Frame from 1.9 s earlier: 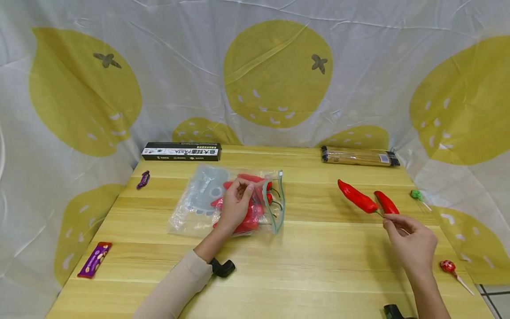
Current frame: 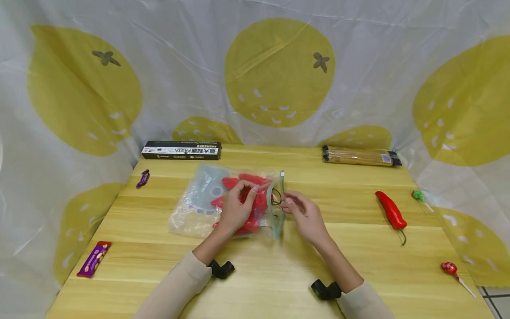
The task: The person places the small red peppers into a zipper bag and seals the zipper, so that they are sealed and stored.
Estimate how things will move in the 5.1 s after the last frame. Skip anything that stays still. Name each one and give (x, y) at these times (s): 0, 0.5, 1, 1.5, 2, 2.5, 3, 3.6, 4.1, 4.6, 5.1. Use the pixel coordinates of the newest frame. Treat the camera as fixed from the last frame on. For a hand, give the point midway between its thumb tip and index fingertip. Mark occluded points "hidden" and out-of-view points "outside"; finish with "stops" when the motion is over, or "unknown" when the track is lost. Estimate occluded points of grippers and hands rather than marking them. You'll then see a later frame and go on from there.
small red pepper: (391, 210) (391, 210) (391, 210) (391, 210) (391, 210) (392, 211) (391, 211) (320, 194) (264, 191) (253, 186) (253, 186)
right hand: (281, 198) (286, 200) (276, 197) (338, 204) (399, 226) (399, 239) (401, 237) (342, 213) (289, 203) (277, 194) (285, 189)

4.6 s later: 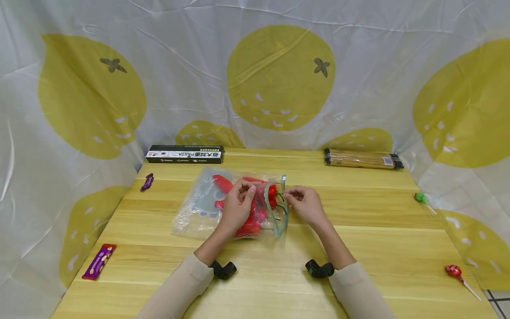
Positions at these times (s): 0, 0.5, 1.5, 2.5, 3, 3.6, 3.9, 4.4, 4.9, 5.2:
clear zipper bag: (232, 205) (231, 204) (231, 204) (231, 204) (235, 203) (265, 202) (278, 194) (279, 192) (277, 193) (271, 194)
left hand: (250, 188) (246, 188) (248, 188) (250, 189) (253, 188) (249, 170) (249, 143) (251, 151) (257, 149) (254, 139)
right hand: (279, 196) (287, 191) (295, 191) (285, 194) (280, 192) (281, 165) (283, 157) (274, 149) (259, 151) (261, 143)

